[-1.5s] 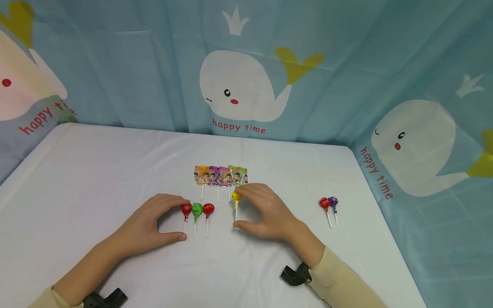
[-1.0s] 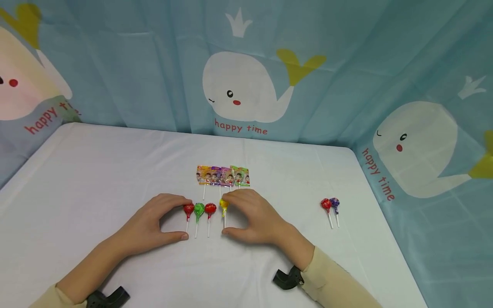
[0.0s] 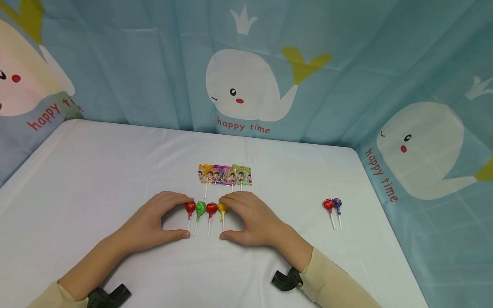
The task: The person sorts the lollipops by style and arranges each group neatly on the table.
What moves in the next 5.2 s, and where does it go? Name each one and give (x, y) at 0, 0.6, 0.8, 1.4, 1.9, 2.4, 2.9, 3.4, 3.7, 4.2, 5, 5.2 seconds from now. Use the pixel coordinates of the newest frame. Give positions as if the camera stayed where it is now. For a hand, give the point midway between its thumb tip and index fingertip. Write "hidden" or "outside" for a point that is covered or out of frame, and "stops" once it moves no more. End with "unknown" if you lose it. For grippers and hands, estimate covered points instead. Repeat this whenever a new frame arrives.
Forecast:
right hand: (214, 220) (214, 221) (215, 221) (218, 220) (226, 219) (235, 215) (253, 211) (274, 210) (290, 208) (312, 208) (320, 212) (319, 212)

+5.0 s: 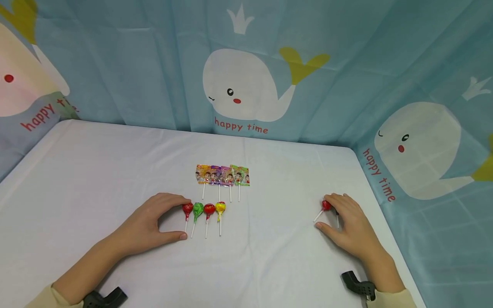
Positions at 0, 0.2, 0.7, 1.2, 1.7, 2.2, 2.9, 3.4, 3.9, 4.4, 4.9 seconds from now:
red round lollipop: (324, 209) (324, 210) (323, 210) (323, 211) (323, 210) (319, 208) (306, 210) (295, 208) (281, 208) (265, 211) (248, 212)
right hand: (318, 212) (317, 213) (315, 214) (315, 215) (314, 212) (310, 211) (297, 213) (285, 213) (272, 214) (256, 217) (238, 219)

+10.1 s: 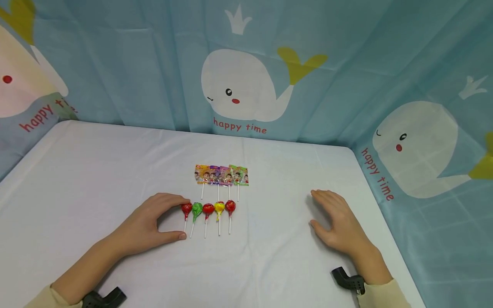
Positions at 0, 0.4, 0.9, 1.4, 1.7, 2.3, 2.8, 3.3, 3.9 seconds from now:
purple round lollipop: (335, 207) (335, 207) (335, 207) (335, 207) (336, 208) (335, 206) (333, 203) (328, 199) (324, 195)
right hand: (309, 208) (322, 208) (329, 210) (330, 212) (330, 212) (329, 211) (327, 208) (323, 204) (318, 201)

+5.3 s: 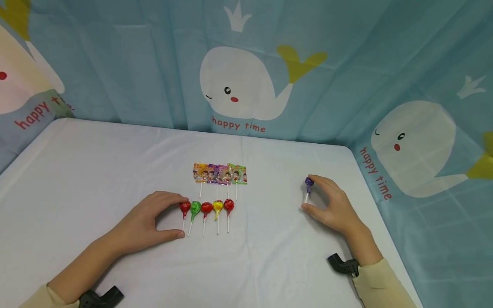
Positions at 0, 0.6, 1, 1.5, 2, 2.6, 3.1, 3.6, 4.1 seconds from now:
purple round lollipop: (309, 187) (301, 184) (292, 182) (279, 184) (265, 189) (250, 194) (242, 203) (239, 209) (239, 210)
right hand: (302, 194) (293, 191) (285, 190) (272, 192) (258, 196) (244, 202) (235, 210) (231, 215) (232, 217)

